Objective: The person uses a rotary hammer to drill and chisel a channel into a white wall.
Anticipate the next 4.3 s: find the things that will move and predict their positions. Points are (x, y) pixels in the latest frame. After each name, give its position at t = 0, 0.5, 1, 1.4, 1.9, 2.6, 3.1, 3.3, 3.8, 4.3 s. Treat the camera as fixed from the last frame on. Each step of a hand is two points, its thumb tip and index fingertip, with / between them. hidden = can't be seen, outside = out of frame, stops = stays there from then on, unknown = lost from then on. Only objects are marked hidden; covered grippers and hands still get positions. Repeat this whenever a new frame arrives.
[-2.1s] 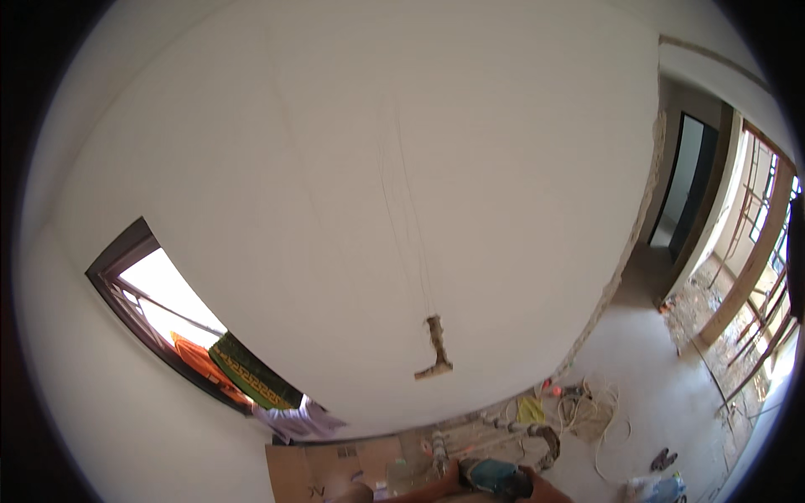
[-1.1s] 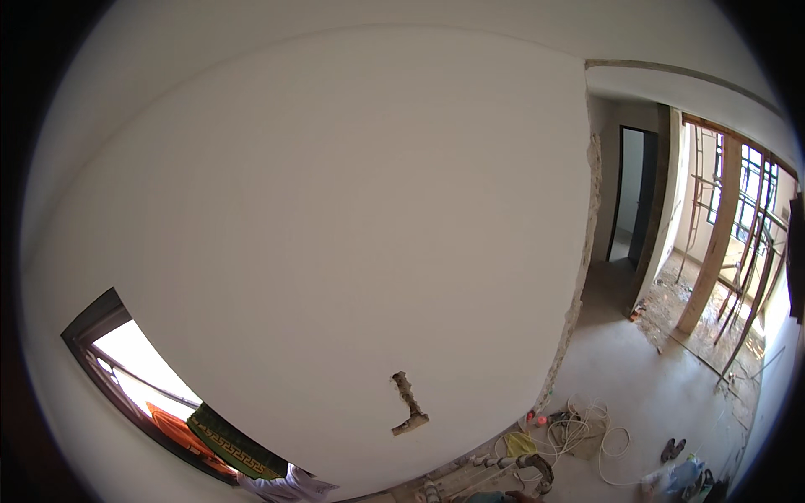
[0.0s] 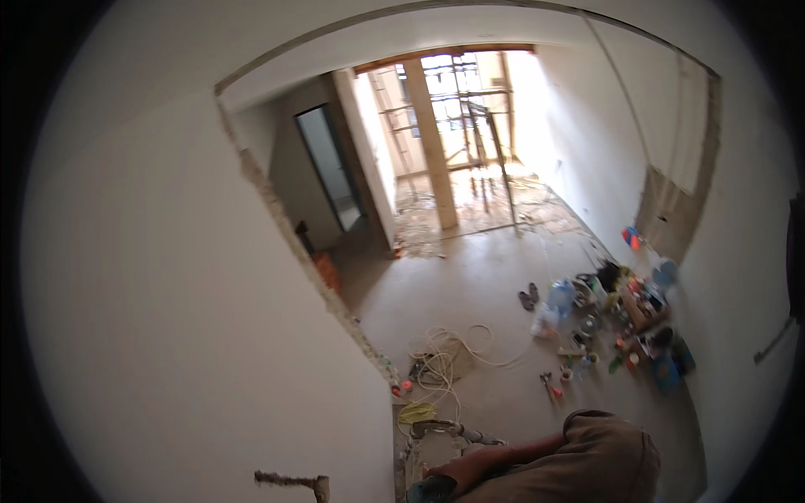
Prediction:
teal and black rotary hammer: (429, 490) (433, 487) (423, 500) (396, 486) (372, 495) (361, 486) (337, 471) (322, 463) (327, 455) (355, 486)
left hand: (331, 447)/(352, 431) (359, 428)/(382, 417) (360, 467)/(382, 453) outside/(363, 480) (317, 499)/(333, 482) (309, 489)/(325, 476) (294, 477)/(310, 465) (284, 471)/(300, 459) (274, 466)/(293, 452) (302, 487)/(319, 474)
right hand: outside/(421, 496) (456, 500)/(439, 479) (457, 501)/(431, 486) (455, 487)/(412, 466) (443, 502)/(395, 475) (441, 500)/(397, 464) (412, 489)/(364, 444) (385, 471)/(336, 435) (388, 466)/(344, 439) (425, 496)/(381, 463)

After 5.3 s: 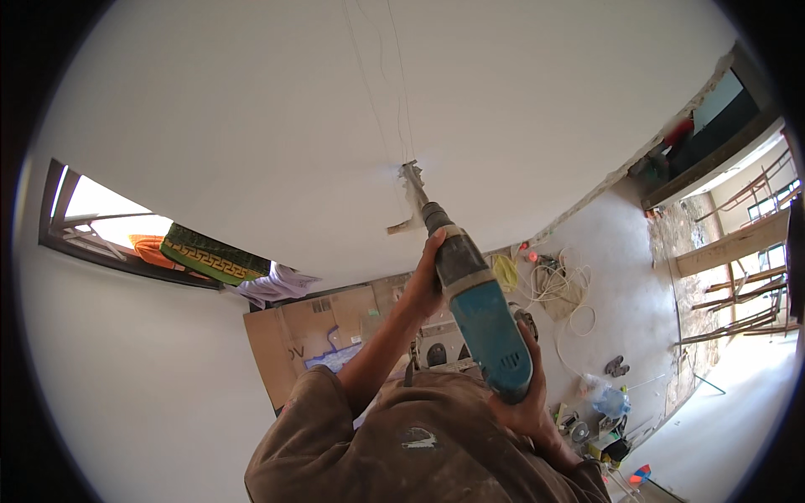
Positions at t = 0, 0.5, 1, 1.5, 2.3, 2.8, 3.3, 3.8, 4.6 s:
teal and black rotary hammer: (477, 302) (490, 325) (501, 282) (495, 328) (496, 296) (499, 330) (488, 319) (491, 311) (503, 328)
left hand: (438, 232)/(464, 241) (456, 254)/(479, 263) (456, 214)/(476, 224) (458, 255)/(479, 262) (457, 230)/(477, 238) (459, 255)/(479, 260) (448, 246)/(472, 254) (450, 237)/(469, 247) (464, 254)/(487, 263)
right hand: (492, 391)/(524, 324) (498, 415)/(532, 354) (520, 372)/(546, 300) (510, 411)/(546, 355) (514, 385)/(548, 331) (512, 417)/(544, 362) (499, 420)/(535, 364) (503, 428)/(530, 379) (510, 427)/(543, 375)

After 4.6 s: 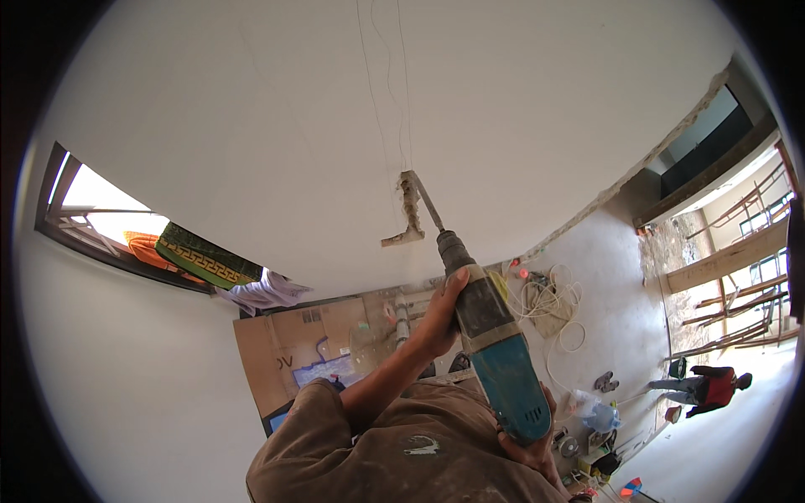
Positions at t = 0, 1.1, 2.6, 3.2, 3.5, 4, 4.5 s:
teal and black rotary hammer: (494, 340) (489, 343) (482, 338) (491, 343) (489, 337) (493, 334) (502, 314)
left hand: (458, 267)/(479, 277) (451, 265)/(474, 274) (445, 261)/(469, 273) (457, 268)/(475, 276) (455, 258)/(478, 270) (455, 255)/(481, 267) (455, 233)/(483, 246)
right hand: (501, 437)/(533, 387) (500, 430)/(529, 376) (489, 429)/(519, 374) (494, 439)/(529, 386) (492, 435)/(533, 381) (501, 438)/(543, 381) (521, 417)/(557, 349)

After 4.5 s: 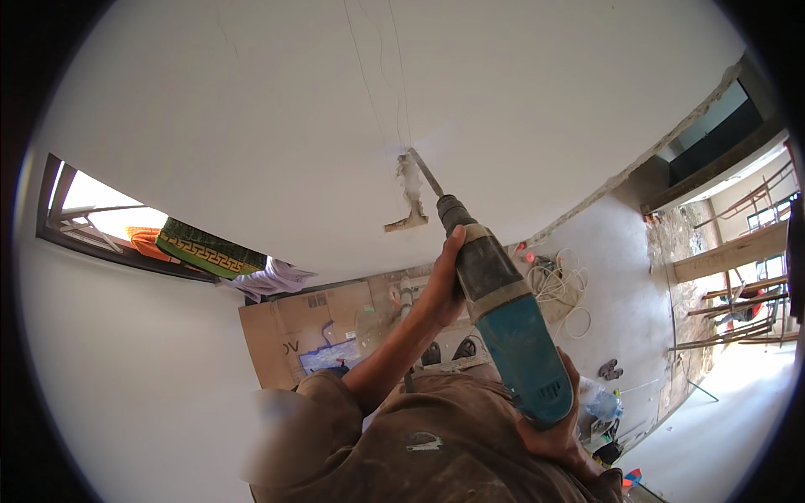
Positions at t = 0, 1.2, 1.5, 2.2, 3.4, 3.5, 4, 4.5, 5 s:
teal and black rotary hammer: (503, 309) (506, 331) (501, 320) (479, 294) (456, 301) (461, 300) (496, 353) (480, 350) (487, 323)
left hand: (456, 225)/(486, 237) (458, 251)/(488, 257) (451, 238)/(481, 249) (426, 214)/(460, 223) (416, 222)/(457, 237) (418, 225)/(459, 240) (466, 275)/(489, 287) (444, 270)/(469, 281) (445, 241)/(475, 254)
right hand: (520, 416)/(560, 348) (524, 432)/(554, 370) (515, 422)/(545, 365) (498, 402)/(528, 327) (472, 403)/(502, 340) (476, 407)/(504, 342) (506, 436)/(538, 383) (491, 434)/(526, 379) (493, 420)/(536, 363)

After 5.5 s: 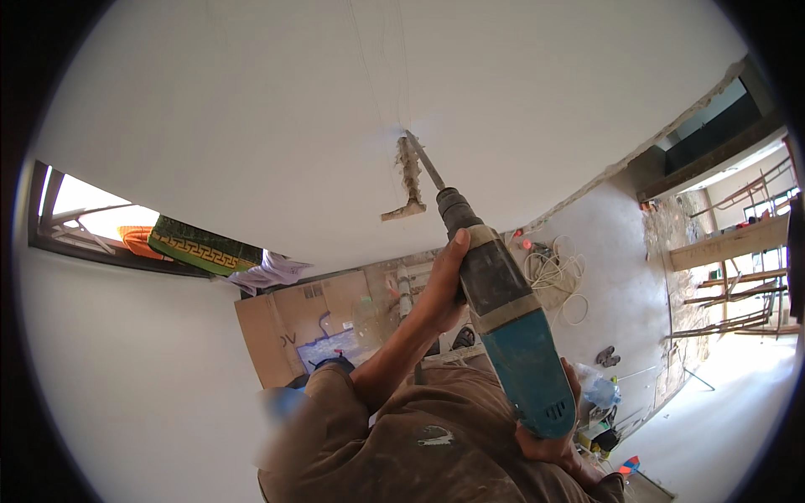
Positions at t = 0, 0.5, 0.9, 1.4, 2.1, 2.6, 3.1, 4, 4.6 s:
teal and black rotary hammer: (508, 316) (498, 287) (522, 322) (507, 311) (517, 308) (520, 313) (514, 297) (517, 314) (517, 293)
left hand: (456, 228)/(485, 238) (451, 209)/(478, 218) (483, 242)/(502, 249) (460, 225)/(489, 237) (471, 227)/(498, 238) (479, 228)/(505, 241) (466, 212)/(491, 225) (466, 223)/(493, 234) (454, 197)/(487, 207)
right hand: (517, 425)/(565, 361) (520, 383)/(547, 318) (532, 417)/(562, 358) (516, 413)/(558, 353) (528, 403)/(563, 345) (527, 411)/(569, 355) (520, 392)/(561, 335) (524, 412)/(566, 351) (526, 394)/(562, 326)

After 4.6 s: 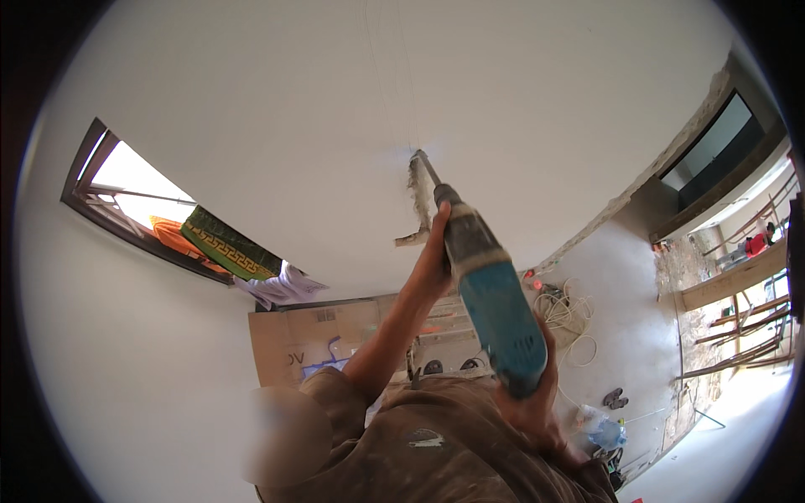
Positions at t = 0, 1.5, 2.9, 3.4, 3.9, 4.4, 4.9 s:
teal and black rotary hammer: (491, 284) (427, 316) (403, 288) (477, 331) (497, 336) (473, 303) (484, 292)
left hand: (440, 204)/(470, 216) (395, 230)/(436, 249) (377, 207)/(424, 220) (435, 253)/(467, 266) (458, 260)/(479, 270) (438, 233)/(460, 245) (449, 230)/(468, 241)
right hand: (500, 378)/(533, 314) (436, 428)/(470, 356) (401, 426)/(415, 334) (489, 425)/(519, 352) (509, 419)/(542, 363) (487, 392)/(513, 333) (507, 379)/(529, 317)

